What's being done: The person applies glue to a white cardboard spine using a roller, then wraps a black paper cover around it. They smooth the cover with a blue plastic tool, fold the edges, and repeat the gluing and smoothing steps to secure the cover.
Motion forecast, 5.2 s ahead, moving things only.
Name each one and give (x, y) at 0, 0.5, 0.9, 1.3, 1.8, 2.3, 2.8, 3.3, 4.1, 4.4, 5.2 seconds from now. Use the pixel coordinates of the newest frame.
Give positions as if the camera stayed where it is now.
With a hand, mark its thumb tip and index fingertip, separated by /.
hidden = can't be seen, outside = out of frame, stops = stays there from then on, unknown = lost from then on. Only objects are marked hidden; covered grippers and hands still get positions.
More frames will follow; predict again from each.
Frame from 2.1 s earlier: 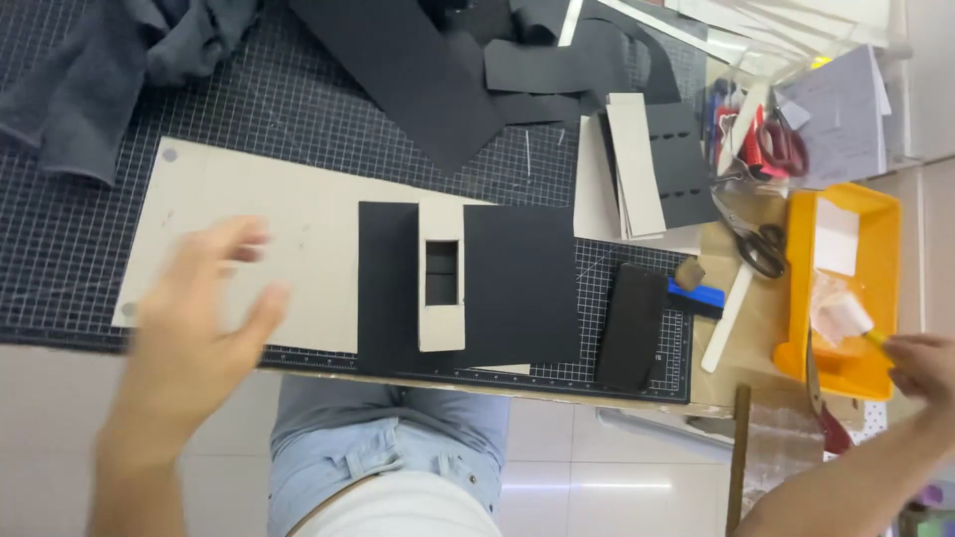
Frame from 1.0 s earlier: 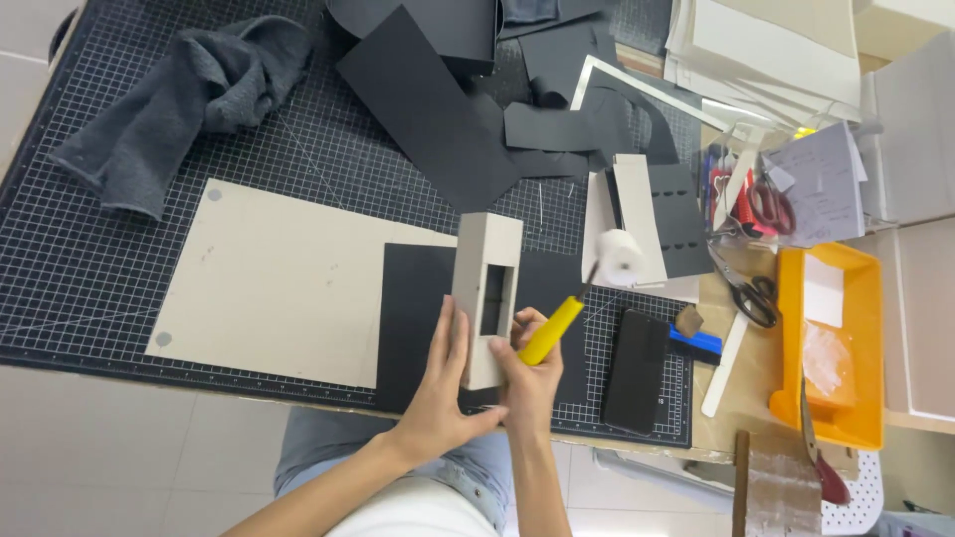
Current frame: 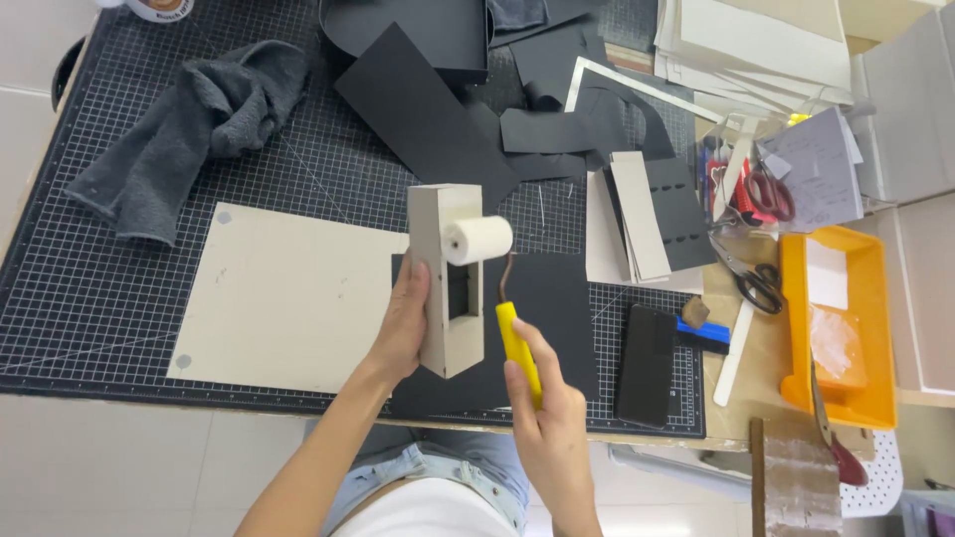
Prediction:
white cardboard box spine with rectangular cutout: (448, 280) (448, 273) (391, 204) (375, 194) (387, 191) (374, 197) (430, 272) (440, 262) (463, 289) (456, 287) (464, 288)
glue roller with yellow handle: (504, 306) (505, 309) (479, 369) (494, 365) (480, 345) (503, 358) (514, 254) (506, 297) (521, 251) (515, 271) (538, 248)
left hand: (423, 270)/(440, 241) (422, 251)/(442, 225) (356, 199)/(392, 174) (339, 196)/(378, 167) (353, 192)/(381, 161) (336, 194)/(383, 170) (390, 251)/(430, 226) (413, 246)/(439, 218) (432, 262)/(454, 238) stops
right hand: (515, 365)/(518, 321) (511, 373)/(516, 328) (491, 432)/(493, 385) (512, 431)/(513, 380) (501, 420)/(499, 367) (520, 427)/(516, 375) (521, 326)/(523, 278) (518, 355)/(520, 306) (526, 312)/(529, 272) (515, 327)/(519, 288) (538, 306)/(539, 270)

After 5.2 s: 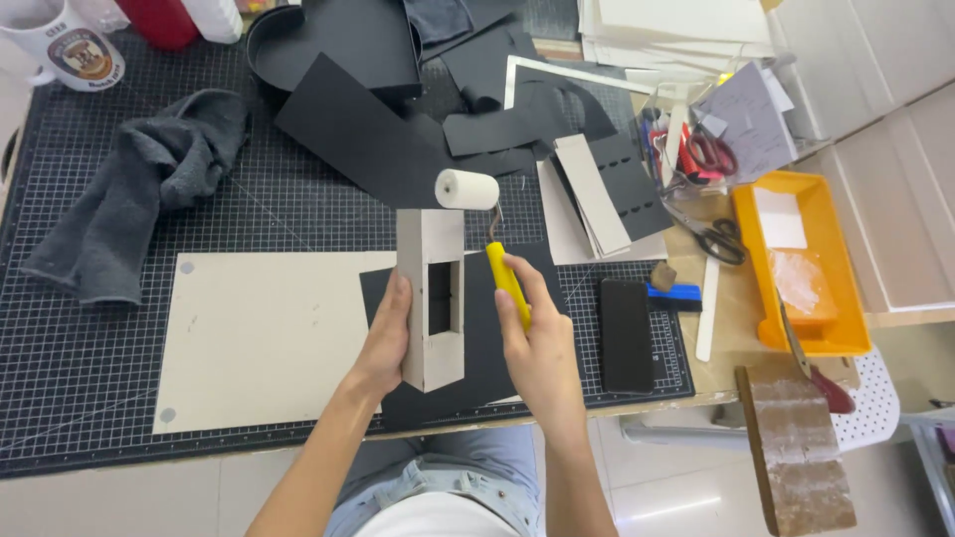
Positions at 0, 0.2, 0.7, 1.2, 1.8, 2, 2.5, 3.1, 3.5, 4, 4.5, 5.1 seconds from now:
white cardboard box spine with rectangular cutout: (433, 298) (428, 289) (408, 262) (391, 245) (371, 246) (399, 271) (385, 259) (371, 238) (369, 242) (393, 290) (407, 312) (370, 341)
glue roller with yellow handle: (494, 248) (475, 288) (462, 330) (466, 346) (486, 367) (481, 308) (469, 329) (455, 331) (454, 335) (470, 290) (824, 292) (845, 364)
left hand: (399, 276)/(418, 250) (398, 270)/(421, 245) (376, 252)/(396, 228) (356, 237)/(377, 208) (335, 238)/(375, 216) (361, 254)/(394, 228) (351, 249)/(386, 228) (334, 230)/(361, 206) (339, 238)/(364, 214) (368, 271)/(372, 243) (375, 304)/(405, 286) (338, 338)/(390, 323)
right hand: (504, 303)/(499, 268) (490, 332)/(485, 296) (476, 391)/(471, 344) (488, 412)/(481, 367) (505, 422)/(495, 381) (496, 363)/(488, 323) (494, 377)/(479, 343) (477, 387)/(468, 347) (475, 384)/(462, 347) (488, 338)/(478, 300) (806, 306)/(832, 300) (847, 386)/(886, 388)

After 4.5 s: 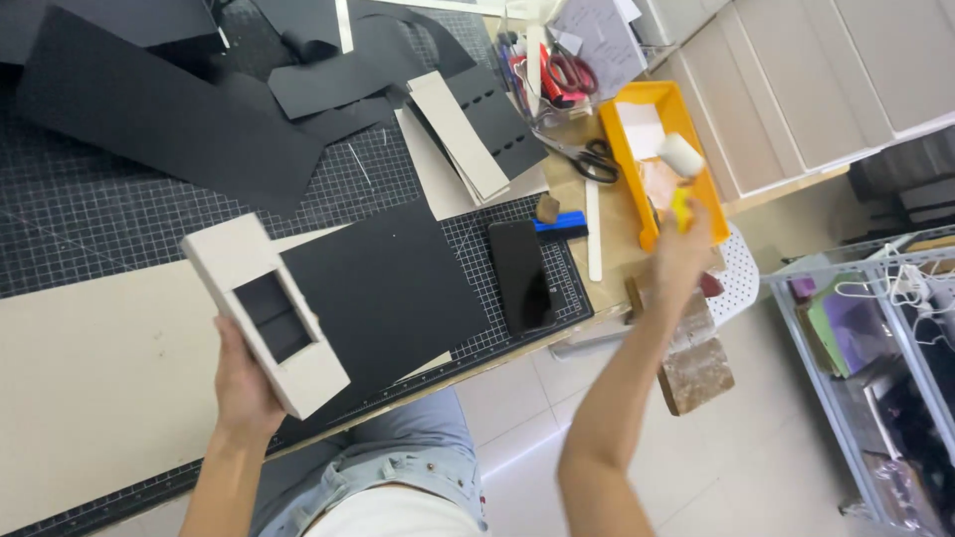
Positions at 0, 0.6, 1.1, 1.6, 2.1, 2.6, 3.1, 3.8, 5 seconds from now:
white cardboard box spine with rectangular cutout: (269, 316) (231, 361) (356, 338) (310, 334) (340, 322) (339, 320) (346, 316) (324, 329) (317, 336)
glue roller with yellow handle: (682, 197) (709, 255) stops
left hand: (220, 320)/(260, 288) (184, 370)/(255, 333) (315, 337)/(375, 307) (281, 396)/(257, 336) (313, 384)/(278, 331) (313, 384)/(278, 331) (313, 384)/(279, 330) stops
right hand: (669, 213)/(689, 203) (714, 275)/(743, 269) (402, 350)/(346, 399) (345, 389)/(356, 338) (359, 380)/(371, 335) (358, 378)/(370, 335) (365, 372)/(378, 330) (346, 389)/(356, 345) (338, 398)/(349, 351)

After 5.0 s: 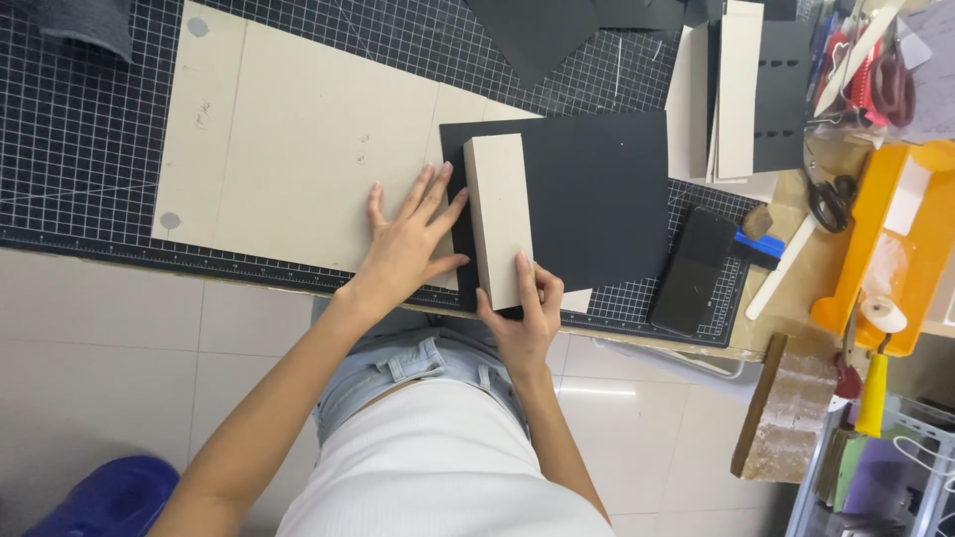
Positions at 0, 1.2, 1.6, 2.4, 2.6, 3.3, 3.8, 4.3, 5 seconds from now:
left hand: (468, 260)/(469, 196) (467, 261)/(467, 195) (427, 218)/(444, 184) (484, 309)/(478, 258) (483, 305)/(474, 251) (471, 289)/(463, 246) (471, 281)/(463, 243) (443, 215)/(458, 177) (456, 154)/(469, 104)
right hand: (483, 287)/(525, 253) (479, 290)/(514, 254) (514, 282)/(512, 254) (538, 281)/(524, 249) (527, 299)/(523, 245) (515, 291)/(514, 257) (524, 291)/(516, 258) (523, 291)/(517, 255) (530, 295)/(514, 251)

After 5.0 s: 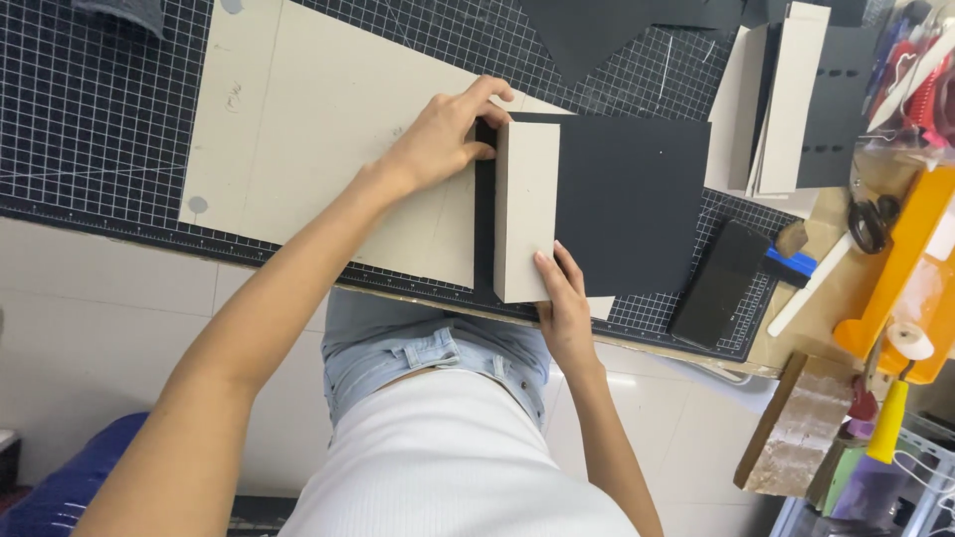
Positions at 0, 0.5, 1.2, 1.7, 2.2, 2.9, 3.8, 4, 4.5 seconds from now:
white cardboard box spine with rectangular cutout: (527, 212) (527, 211) (537, 269) hidden hidden hidden hidden hidden hidden
black paper cover sheet: (588, 207) (588, 207) (595, 253) (548, 273) (557, 246) (551, 242) (583, 247) (587, 239) (587, 240)
blue plastic scraper: (789, 267) (789, 267) (789, 267) (789, 267) (789, 267) (778, 266) (676, 136) (518, 175) (533, 226)
left hand: (490, 155)/(509, 105) (494, 157)/(497, 113) (470, 228)/(510, 180) (430, 144)/(436, 154) (468, 178)/(485, 177) (513, 202)/(483, 185) (514, 214)/(501, 204) (507, 212)/(499, 202) (497, 215)/(485, 195)
right hand: (551, 300)/(540, 256) (552, 300)/(540, 256) (526, 370)/(520, 344) (668, 246)/(666, 212) (639, 188)/(673, 160) (784, 289)/(797, 257) (638, 150)/(680, 117) (527, 188)/(550, 151) (543, 226)/(535, 199)

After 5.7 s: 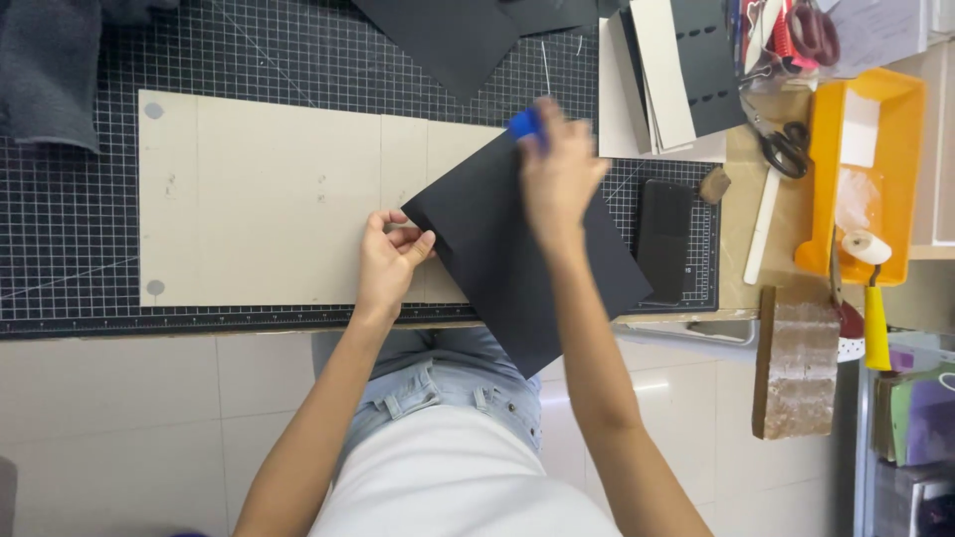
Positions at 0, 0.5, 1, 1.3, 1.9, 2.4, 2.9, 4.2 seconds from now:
black paper cover sheet: (527, 242) (528, 239) (528, 236) (530, 237) (529, 239) (528, 236) (528, 240) (547, 237)
blue plastic scraper: (531, 128) (421, 184) (470, 211) (455, 241) (438, 203) (455, 244) (542, 138) (481, 236)
left hand: (431, 232)/(406, 220) (430, 232)/(403, 220) (432, 231)/(404, 223) (433, 232)/(404, 224) (432, 231)/(402, 222) (431, 229)/(401, 221) (431, 231)/(400, 226) (475, 263)/(443, 182)
right hand: (515, 148)/(523, 111) (439, 196)/(440, 152) (468, 230)/(465, 199) (473, 241)/(467, 213) (447, 209)/(432, 189) (454, 234)/(441, 223) (534, 149)/(542, 117) (486, 242)/(493, 209)

